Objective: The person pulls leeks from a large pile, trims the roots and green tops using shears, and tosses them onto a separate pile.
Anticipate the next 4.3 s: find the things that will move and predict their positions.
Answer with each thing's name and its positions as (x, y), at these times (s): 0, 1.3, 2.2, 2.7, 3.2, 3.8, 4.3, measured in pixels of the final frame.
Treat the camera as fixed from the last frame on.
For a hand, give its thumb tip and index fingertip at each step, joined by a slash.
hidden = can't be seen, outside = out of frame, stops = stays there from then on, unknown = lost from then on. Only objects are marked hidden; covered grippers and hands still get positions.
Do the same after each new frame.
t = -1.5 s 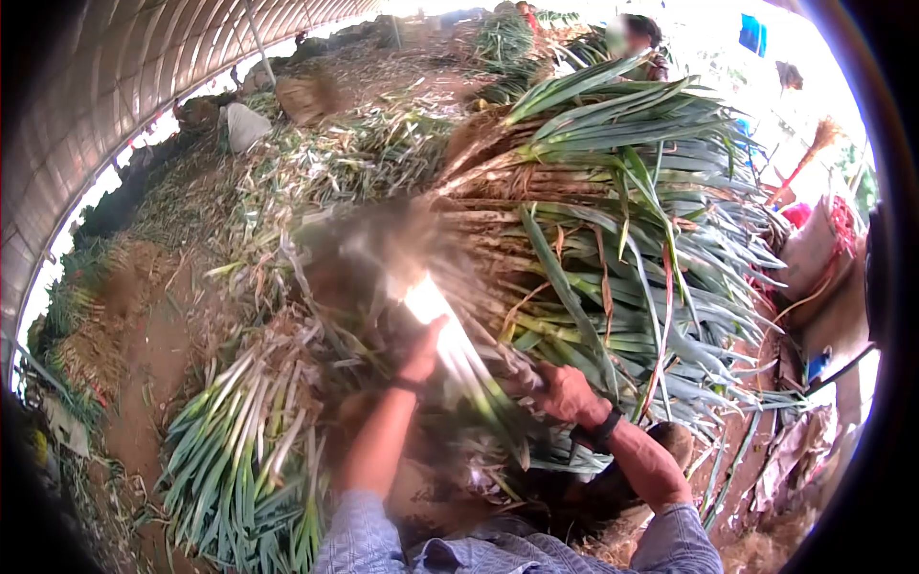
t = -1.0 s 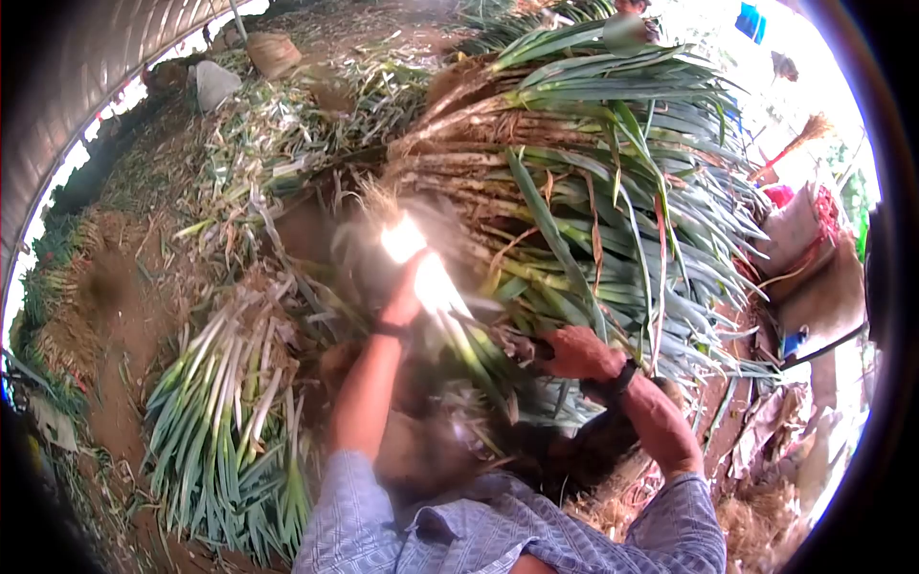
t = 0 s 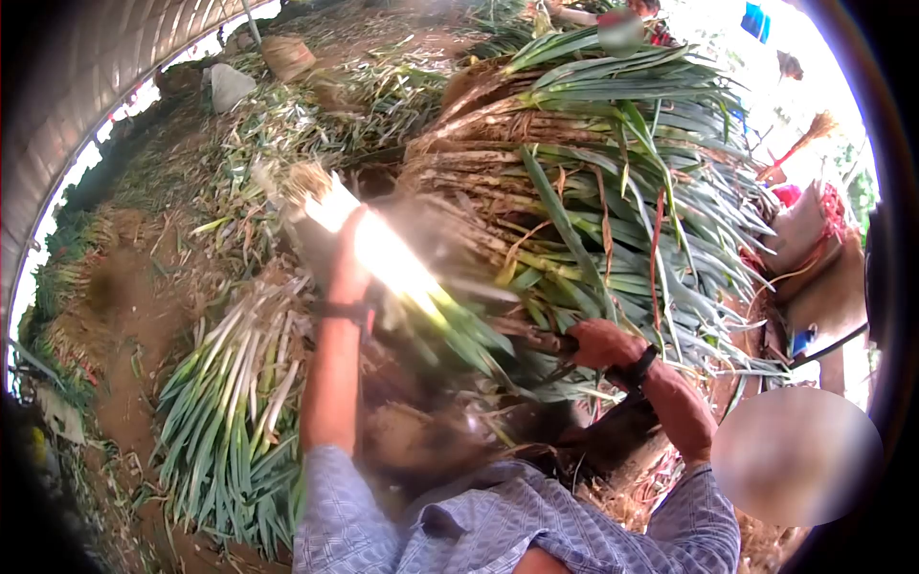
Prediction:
metal shears: (540, 340) (588, 309) (622, 283) (612, 309) (599, 292) (594, 315) (553, 310)
small bunch of leeks: hidden (506, 292) (531, 269) (525, 272) (506, 252) (513, 287) (504, 297)
left hand: (362, 209)/(365, 209) (390, 277)/(393, 282) (502, 272)/(502, 274) (488, 264)/(497, 269) (497, 263)/(509, 261) (515, 298)/(530, 309) (501, 305)/(486, 306)
right hand: (569, 356)/(571, 345) (603, 329)/(615, 323) (644, 306)/(650, 303) (630, 325)/(638, 320) (617, 316)/(630, 312) (609, 337)/(620, 331) (569, 322)/(577, 318)

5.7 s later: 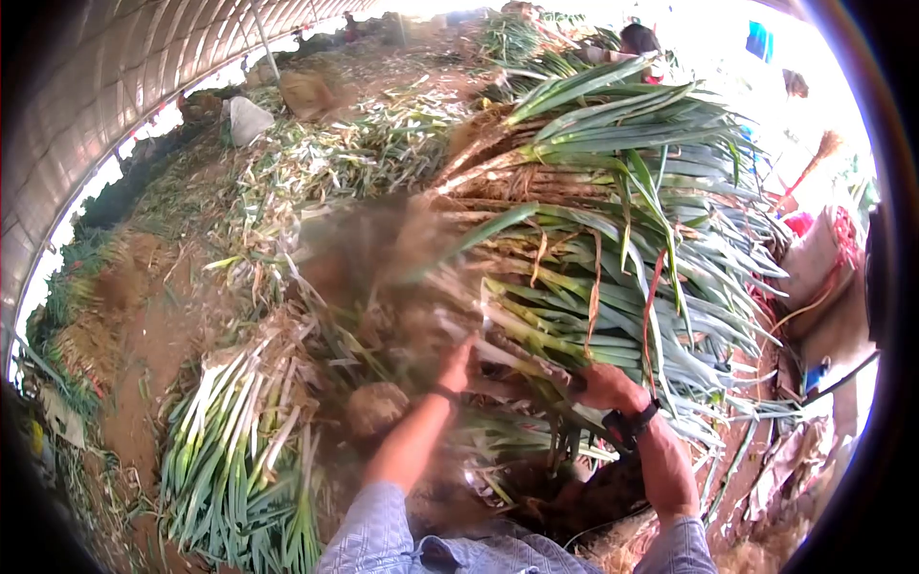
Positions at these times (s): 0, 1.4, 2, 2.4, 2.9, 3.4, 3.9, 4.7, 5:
metal shears: (559, 379) (559, 389) (559, 393) (570, 398) (582, 392) (552, 347) (567, 348) (573, 379) (579, 390)
small bunch of leeks: (503, 359) (484, 359) (491, 367) (479, 365) (493, 394) (495, 386) (498, 379) (511, 394) (506, 395)
left hand: (470, 337)/(475, 338) (450, 317)/(448, 318) (469, 333)/(469, 334) (455, 320)/(457, 326) (464, 340)/(466, 340) (473, 329)/(480, 326) (473, 316)/(479, 315) (485, 340)/(502, 341) (489, 353)/(486, 351)
right hand: (570, 394)/(575, 378) (575, 404)/(584, 396) (576, 412)/(582, 399) (586, 421)/(591, 408) (596, 414)/(608, 407) (565, 363)/(580, 359) (579, 370)/(589, 359) (584, 405)/(597, 396) (592, 414)/(601, 402)

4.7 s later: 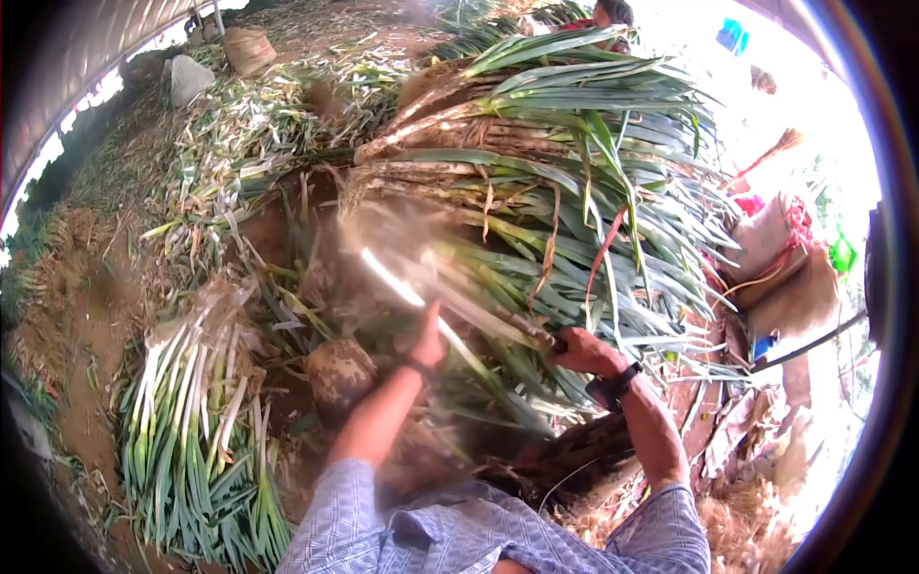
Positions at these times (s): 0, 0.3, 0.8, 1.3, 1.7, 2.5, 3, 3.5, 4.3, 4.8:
metal shears: (534, 333) (540, 344) (544, 342) (546, 332) (516, 313) (506, 317) (502, 323) (503, 311) (501, 323) (495, 331)
small bunch of leeks: (468, 350) (464, 351) (462, 334) (475, 327) (475, 328) (468, 338) (470, 339) (482, 347) (461, 337) (451, 337)
left hand: (439, 294)/(456, 295) (442, 307)/(438, 306) (438, 290)/(432, 292) (437, 271)/(443, 274) (443, 281)/(447, 282) (435, 294)/(448, 292) (442, 300)/(455, 302) (450, 299)/(467, 300) (457, 310)/(462, 308) (424, 304)/(434, 303)
right hand: (549, 359)/(560, 350) (555, 368)/(562, 356) (558, 369)/(563, 352) (562, 356)/(568, 346) (533, 331)/(539, 320) (523, 332)/(529, 325) (517, 335)/(528, 332) (520, 333)/(528, 324) (520, 341)/(525, 331) (511, 342)/(513, 331)

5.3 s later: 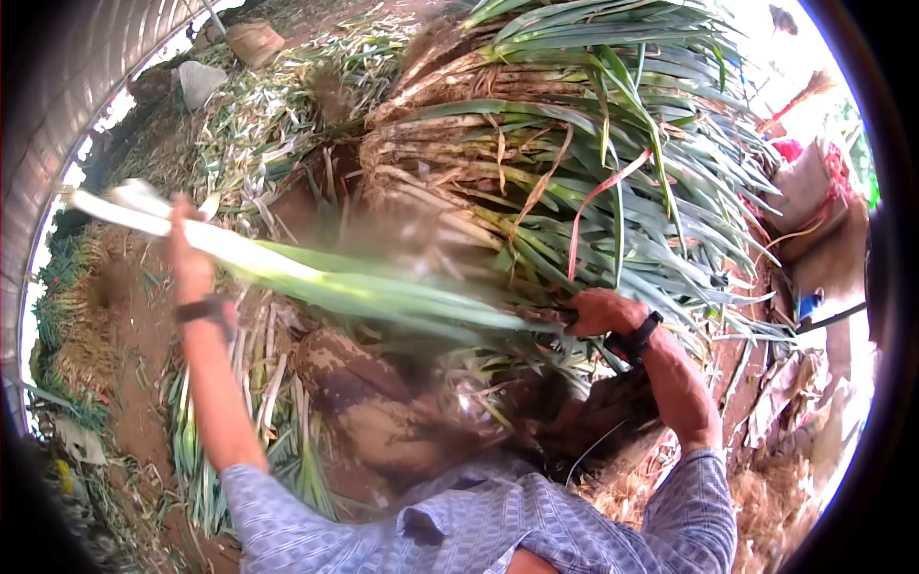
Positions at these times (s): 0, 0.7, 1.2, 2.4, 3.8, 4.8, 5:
metal shears: (546, 316) (544, 329) (542, 330) (524, 309) (517, 327) (497, 282) (521, 274)
small bunch of leeks: (251, 258) (185, 416) (194, 400) hidden hidden hidden hidden
single thin leek: hidden (471, 301) (469, 300) (497, 340) (356, 273) hidden hidden
left hand: (177, 194)/(189, 211) (178, 338)/(173, 335) (441, 263)/(442, 264) (502, 335)/(503, 335) (331, 238)/(336, 235) (334, 263)/(344, 260) (425, 258)/(430, 257)
right hand: (569, 329)/(572, 316) (572, 346)/(577, 331) (564, 341)/(570, 330) (543, 321)/(550, 315) (543, 335)/(542, 322) (507, 288)/(518, 275) (532, 290)/(547, 280)

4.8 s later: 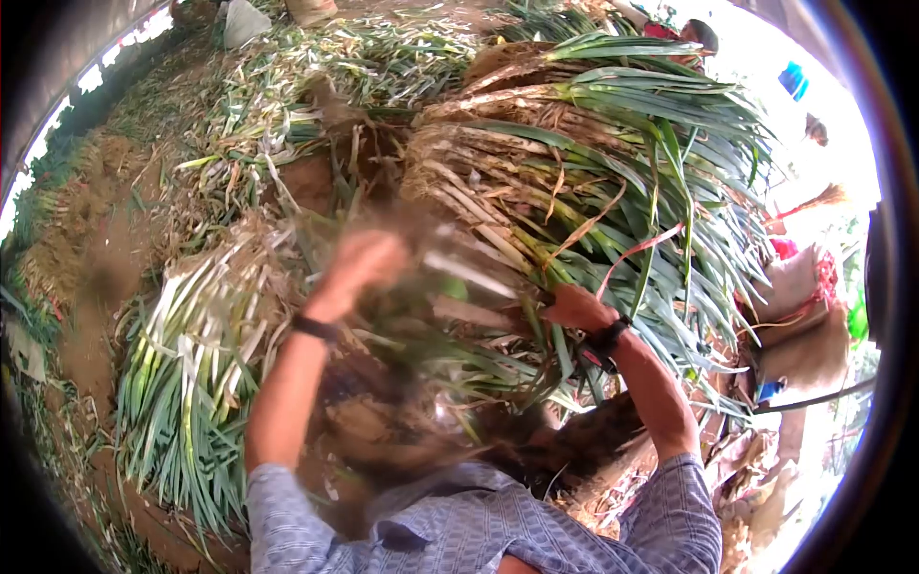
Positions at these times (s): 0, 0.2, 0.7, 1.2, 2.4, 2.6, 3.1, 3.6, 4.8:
metal shears: (528, 303) (552, 301) (524, 288) (567, 295) (561, 315) (549, 289) (572, 330) (574, 353) (542, 299)
pair of leeks: (477, 280) (477, 280) (487, 283) (496, 278) (485, 305) (485, 303) (477, 306) (479, 306) (476, 291)
left hand: (390, 243)/(395, 243) (463, 263)/(465, 264) (476, 275)/(474, 276) (480, 259)/(476, 261) (462, 275)/(465, 270) (471, 282)/(468, 271) (454, 274)/(461, 274) (451, 273)/(466, 273) (464, 274)/(466, 277)
right hand: (538, 311)/(547, 302) (561, 318)/(572, 313) (528, 299)/(544, 296) (572, 320)/(591, 316) (576, 332)/(584, 329) (564, 305)/(574, 298) (591, 339)/(599, 339) (589, 366)/(595, 361) (542, 318)/(556, 312)

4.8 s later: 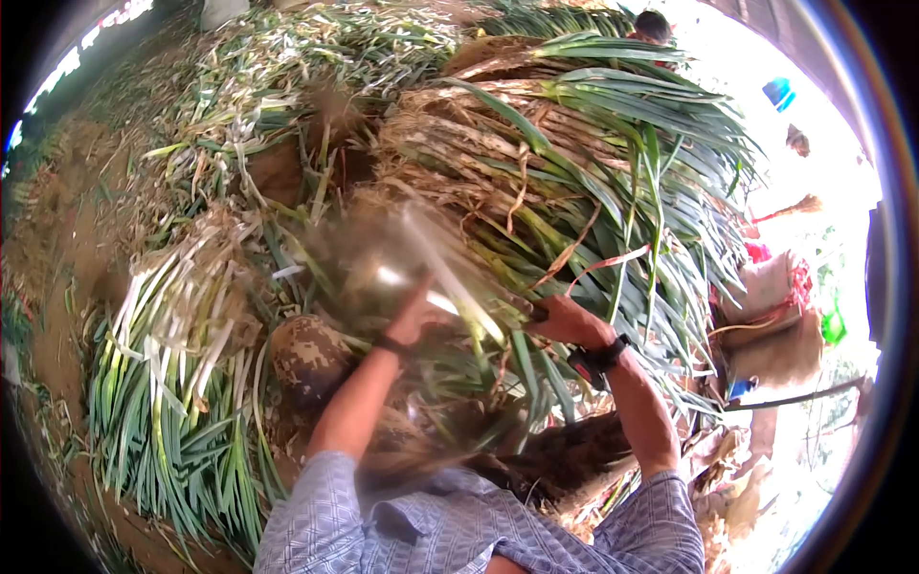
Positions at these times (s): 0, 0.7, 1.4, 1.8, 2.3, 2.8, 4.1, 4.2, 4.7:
metal shears: (521, 307) (528, 327) (522, 323) (512, 330) (520, 344) (543, 351) (498, 299) (494, 300) (531, 302)
pair of leeks: (452, 297) (446, 303) (462, 316) (460, 327) (436, 335) (443, 319) (447, 314) (446, 311) (454, 305)
left hand: (439, 278)/(440, 279) (409, 240)/(405, 240) (450, 286)/(450, 288) (446, 294)/(446, 292) (416, 297)/(417, 302) (415, 278)/(422, 280) (436, 280)/(436, 281) (436, 278)/(436, 279) (424, 253)/(434, 250)
right hand: (522, 327)/(535, 320) (541, 344)/(541, 335) (530, 333)/(538, 326) (523, 343)/(529, 330) (543, 359)/(545, 349) (555, 367)/(561, 365) (505, 318)/(519, 306) (499, 315)/(512, 303) (536, 316)/(546, 300)

